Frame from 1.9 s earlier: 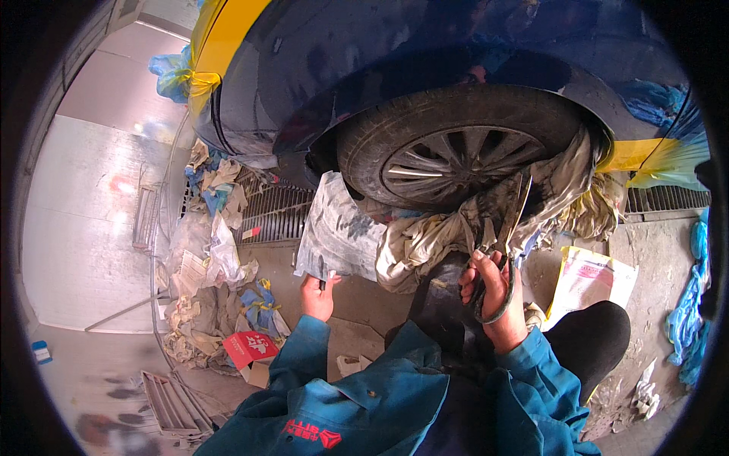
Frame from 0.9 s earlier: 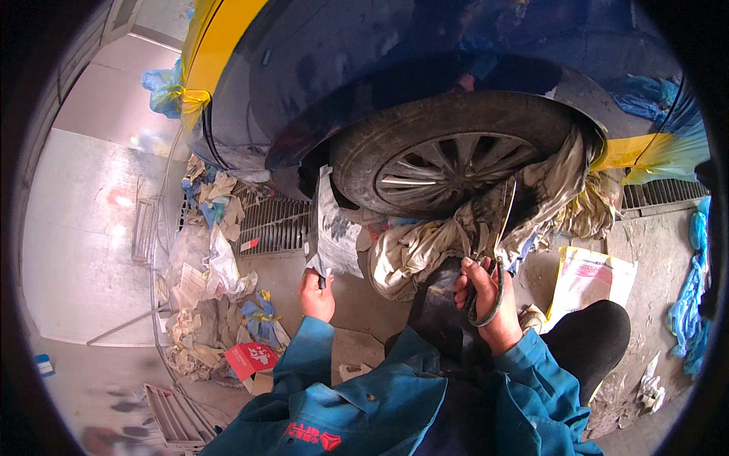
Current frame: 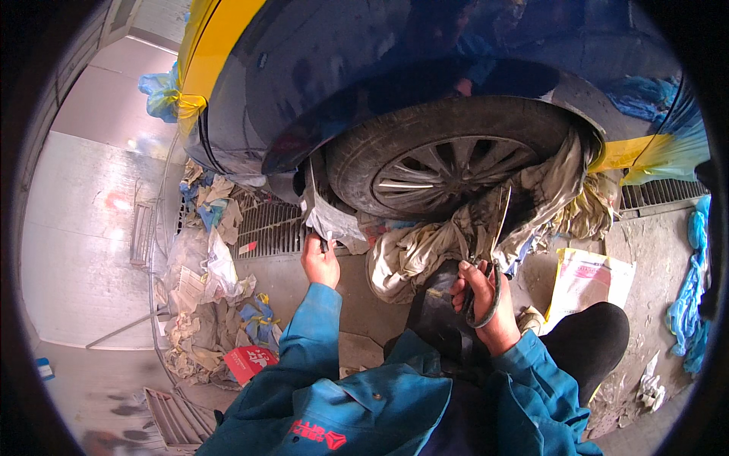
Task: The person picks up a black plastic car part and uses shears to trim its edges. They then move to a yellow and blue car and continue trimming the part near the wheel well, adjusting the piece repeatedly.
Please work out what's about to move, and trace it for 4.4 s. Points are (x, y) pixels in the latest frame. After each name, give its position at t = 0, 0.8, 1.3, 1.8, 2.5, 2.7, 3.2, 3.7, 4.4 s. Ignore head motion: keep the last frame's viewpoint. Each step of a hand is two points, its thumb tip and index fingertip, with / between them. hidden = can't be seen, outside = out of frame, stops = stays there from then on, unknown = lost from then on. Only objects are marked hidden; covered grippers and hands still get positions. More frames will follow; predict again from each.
black plastic wheel-well liner panel: (326, 210) (320, 190) (317, 182) (318, 185) (322, 190) (320, 192) (326, 211) stops
large metal shears: (481, 258) (480, 257) (480, 257) (481, 259) (483, 255) (477, 246) (452, 253) (416, 260) (355, 250)
left hand: (329, 238)/(326, 232) (320, 215)/(312, 200) (314, 211)/(310, 197) (316, 200)/(304, 189) (309, 186)/(306, 185) (307, 196)/(303, 195) (303, 210)/(300, 206) (303, 218)/(298, 214) (309, 225)/(301, 223)
right hand: (466, 261)/(460, 282) (464, 262)/(460, 282) (465, 262)/(458, 283) (465, 262)/(458, 284) (463, 261)/(459, 282) (454, 253)/(453, 270) (431, 265)/(437, 274) (399, 271)/(397, 284) (363, 250)/(357, 255)

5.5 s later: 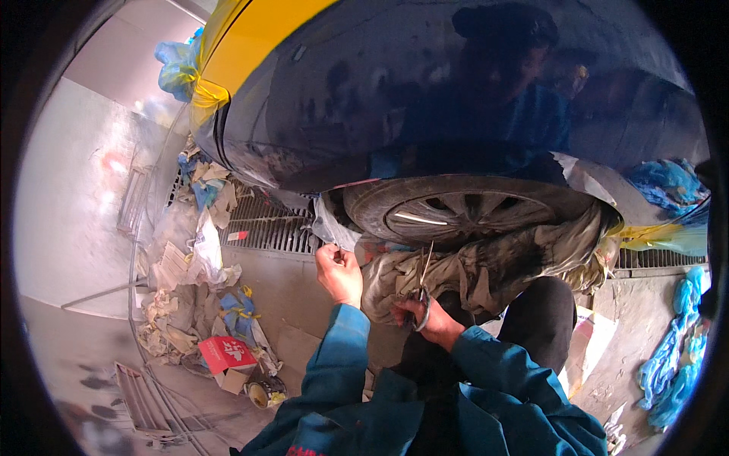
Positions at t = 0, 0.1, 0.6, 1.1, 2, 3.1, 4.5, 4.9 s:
black plastic wheel-well liner panel: (331, 228) (332, 226) (329, 223) (326, 195) (318, 188) (324, 186) (366, 216) (379, 217)
large metal shears: (420, 287) (427, 292) (445, 282) (450, 285) (450, 278) (446, 279) (436, 247) (450, 252)
left hand: (344, 250)/(333, 247) (346, 247)/(329, 244) (340, 248)/(335, 244) (340, 212)/(334, 206) (328, 200)/(323, 193) (337, 201)/(334, 195) (385, 264)/(378, 255) (390, 285)/(391, 274)
right hand: (400, 301)/(396, 307) (407, 306)/(403, 309) (424, 299)/(419, 304) (430, 299)/(423, 304) (427, 295)/(423, 298) (423, 300)/(424, 297) (396, 248)/(390, 252) (409, 260)/(416, 253)

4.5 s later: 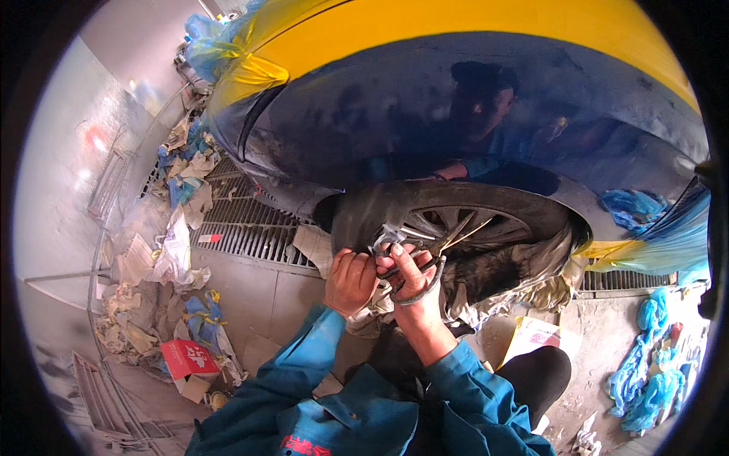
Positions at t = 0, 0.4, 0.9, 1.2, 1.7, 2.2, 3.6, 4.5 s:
black plastic wheel-well liner panel: (367, 222) (378, 224) (415, 304) (451, 298) (478, 286) (473, 288) (470, 295) (482, 309)
large metal shears: (434, 252) (445, 258) (496, 335) (507, 366) (479, 375) (476, 374) (470, 370) (482, 371)
left hand: (375, 272)/(371, 262) (378, 292)/(381, 280) (383, 310)/(382, 288) (418, 309)/(414, 291) (445, 305)/(438, 285) (439, 305)/(436, 282) (436, 292)/(440, 274) (455, 299)/(457, 289)
right hand: (398, 250)/(391, 256) (407, 264)/(412, 259) (465, 346)/(466, 342) (492, 368)/(478, 374) (468, 385)/(461, 386) (469, 382)/(458, 387) (458, 372)/(454, 386) (467, 364)/(467, 375)

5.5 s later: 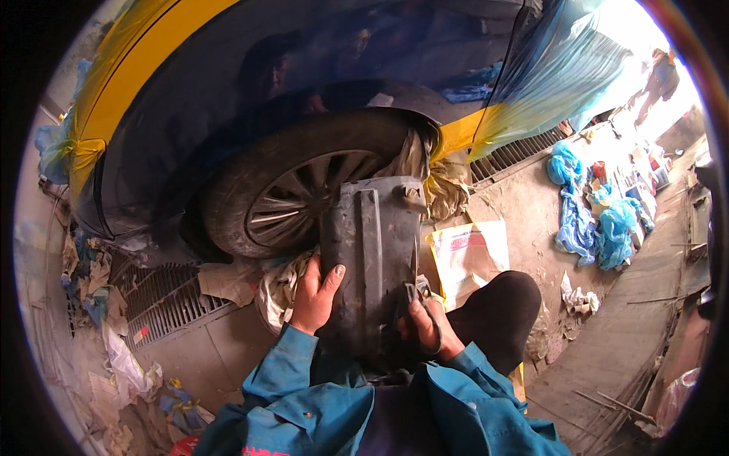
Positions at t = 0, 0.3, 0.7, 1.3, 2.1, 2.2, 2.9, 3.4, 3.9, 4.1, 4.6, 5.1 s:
black plastic wheel-well liner panel: (370, 262) (371, 261) (373, 263) (369, 265) (372, 275) (372, 275) (365, 272) (365, 276) (333, 263) (315, 267) (326, 285) (321, 284)
large metal shears: (415, 300) (418, 295) (419, 288) (415, 282) (418, 271) (418, 269) (415, 259) (416, 257) (406, 290) (423, 315) (410, 304) (406, 308)
left hand: (341, 266)/(337, 251) (343, 264)/(339, 250) (346, 263)/(342, 249) (341, 264)/(338, 252) (342, 268)/(344, 259) (342, 267)/(343, 258) (346, 272)/(338, 257) (347, 275)/(334, 265) (316, 257)/(300, 241) (296, 260)/(281, 248) (298, 277)/(291, 253) (297, 286)/(295, 262)
right hand: (409, 301)/(403, 321) (418, 291)/(404, 312) (422, 287)/(409, 316) (421, 285)/(407, 319) (423, 265)/(401, 289) (420, 265)/(401, 289) (414, 259)/(400, 278) (418, 256)/(404, 283) (411, 286)/(397, 317) (421, 319)/(415, 343) (402, 312)/(410, 316) (394, 318)/(413, 325)

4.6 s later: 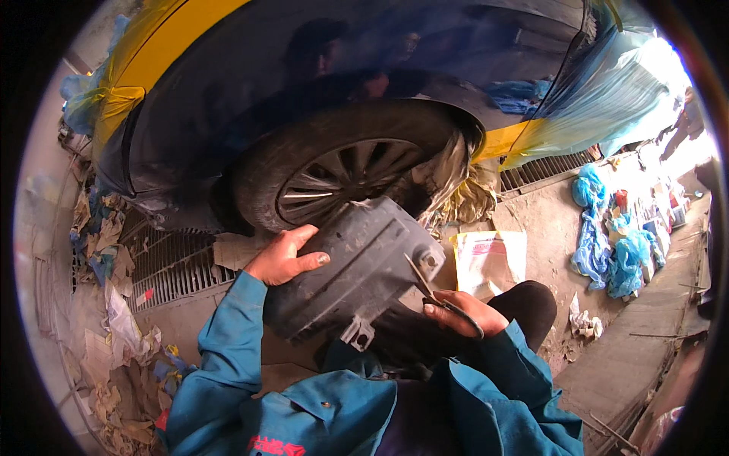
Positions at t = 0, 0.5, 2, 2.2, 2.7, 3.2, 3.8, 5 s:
black plastic wheel-well liner panel: (353, 270) (349, 268) (352, 271) (350, 250) (349, 253) (351, 249) (348, 244) (351, 255)
large metal shears: (434, 300) (428, 303) (429, 306) (448, 312) (440, 301) (433, 291) (423, 291) (420, 281)
left hand: (327, 258)/(320, 234) (325, 267)/(324, 243) (325, 273)/(326, 246) (328, 268)/(319, 242) (377, 290)/(381, 276) (389, 285)/(391, 265) (386, 282)/(390, 261) (383, 296)/(387, 284)
right hand: (427, 307)/(431, 312) (416, 312)/(432, 321) (421, 315)/(430, 329) (444, 323)/(453, 335) (429, 308)/(442, 320) (419, 291)/(425, 321) (413, 292)/(423, 312) (406, 290)/(413, 302)

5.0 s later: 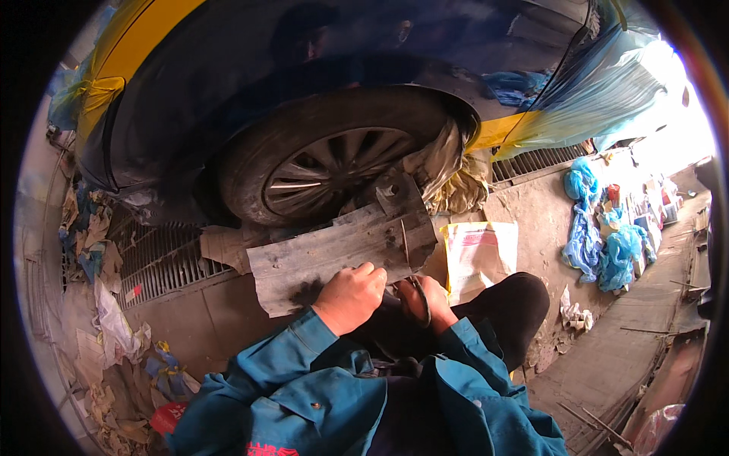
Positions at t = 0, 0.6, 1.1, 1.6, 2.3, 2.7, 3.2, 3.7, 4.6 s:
black plastic wheel-well liner panel: (341, 247) (338, 250) (334, 254) (340, 245) (344, 247) (318, 250) (346, 258) (367, 258) (354, 269)
large metal shears: (411, 272) (407, 275) (403, 276) (402, 278) (409, 280) (407, 302) (444, 231) (455, 240) (453, 244)
left hand: (373, 289)/(377, 277) (370, 293)/(368, 291) (367, 299)/(366, 296) (332, 279)/(352, 269) (341, 286)/(358, 276) (305, 271)/(304, 263) (294, 278)/(312, 259) (352, 277)/(325, 242) (349, 281)/(320, 253)
right hand: (397, 282)/(404, 295) (395, 289)/(403, 304) (394, 289)/(403, 295) (391, 290)/(400, 301) (402, 285)/(404, 309) (399, 314)/(405, 320) (427, 236)/(416, 238) (430, 250)/(429, 251) (429, 252)/(436, 253)

